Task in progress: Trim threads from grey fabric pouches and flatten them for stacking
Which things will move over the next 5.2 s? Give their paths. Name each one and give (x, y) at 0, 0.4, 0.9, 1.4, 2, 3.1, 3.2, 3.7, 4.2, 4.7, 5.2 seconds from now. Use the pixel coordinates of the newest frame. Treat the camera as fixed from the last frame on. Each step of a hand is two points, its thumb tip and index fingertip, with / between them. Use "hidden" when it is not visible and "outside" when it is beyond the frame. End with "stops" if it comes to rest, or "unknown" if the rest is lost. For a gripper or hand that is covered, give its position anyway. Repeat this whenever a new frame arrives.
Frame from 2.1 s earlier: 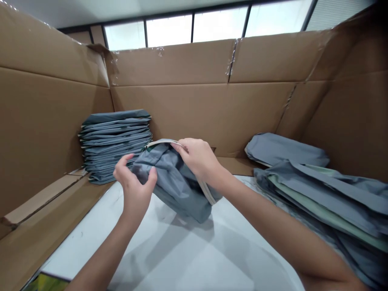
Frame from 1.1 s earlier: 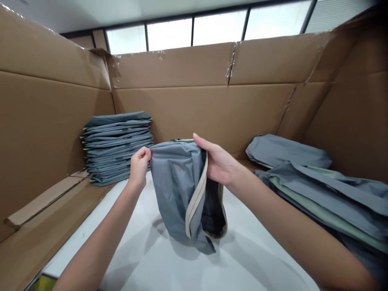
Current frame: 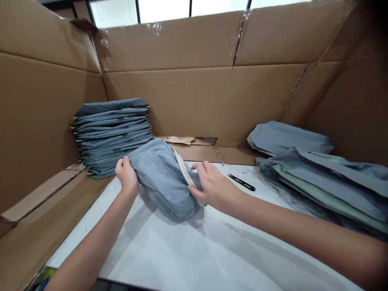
grey fabric pouch with green panel: (166, 179) (175, 180) (173, 185) (167, 189) (186, 181) (179, 183) (177, 182) (180, 182) (182, 178) stops
left hand: (128, 158)/(127, 167) (132, 160)/(133, 170) (134, 158)/(134, 165) (133, 159)/(133, 166) (154, 170)/(158, 163) (180, 203)/(188, 201) (178, 198)/(186, 199) (178, 198)/(184, 197) (190, 199)/(186, 196) (183, 191)/(188, 193) (188, 195)/(191, 199)
right hand: (191, 186)/(193, 174) (211, 176)/(205, 176) (208, 183)/(210, 182) (196, 181)/(192, 187) (218, 160)/(219, 160) (207, 170)/(201, 162) (206, 169)/(204, 160) (209, 175)/(203, 175) (213, 168)/(208, 172) (211, 167)/(214, 172) (206, 177)/(195, 184)

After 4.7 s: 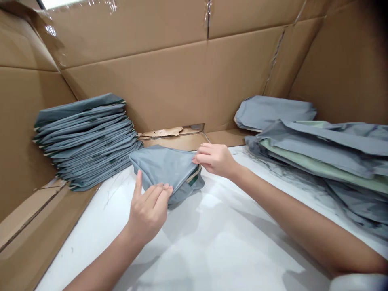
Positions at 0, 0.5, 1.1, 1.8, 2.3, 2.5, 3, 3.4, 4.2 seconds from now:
grey fabric pouch with green panel: (167, 172) (165, 174) (173, 168) (170, 166) (170, 169) (169, 170) (167, 173) (168, 172) (176, 171)
left hand: (168, 191)/(172, 192) (174, 194)/(177, 198) (149, 179)/(152, 171) (149, 182)/(157, 179) (163, 183)/(167, 180) (162, 182)/(162, 188) (158, 184)/(158, 192) (165, 190)/(167, 187) (155, 184)/(159, 182)
right hand: (196, 158)/(201, 162) (191, 170)/(182, 179) (212, 151)/(202, 158) (181, 179)/(180, 175) (183, 185)/(184, 185) (181, 186)/(184, 189) (183, 185)/(186, 186) (183, 182)/(187, 186) (202, 175)/(200, 174)

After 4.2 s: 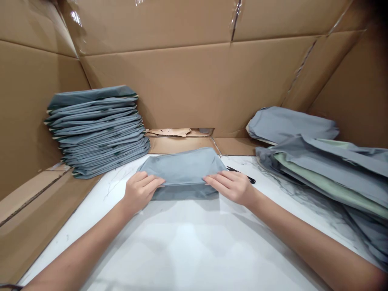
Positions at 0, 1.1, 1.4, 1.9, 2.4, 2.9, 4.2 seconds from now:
grey fabric pouch with green panel: (183, 172) (179, 167) (178, 170) (177, 176) (175, 175) (180, 174) (195, 180)
left hand: (159, 182)/(164, 182) (158, 179)/(166, 177) (164, 182)/(172, 179) (161, 181)/(166, 179) (156, 181)/(164, 179) (146, 179)/(146, 180) (142, 167)/(145, 162)
right hand: (210, 180)/(208, 179) (205, 177)/(195, 175) (205, 182)/(194, 180) (200, 178)/(187, 179) (192, 178)/(193, 179) (224, 179)/(218, 178) (233, 143)/(226, 140)

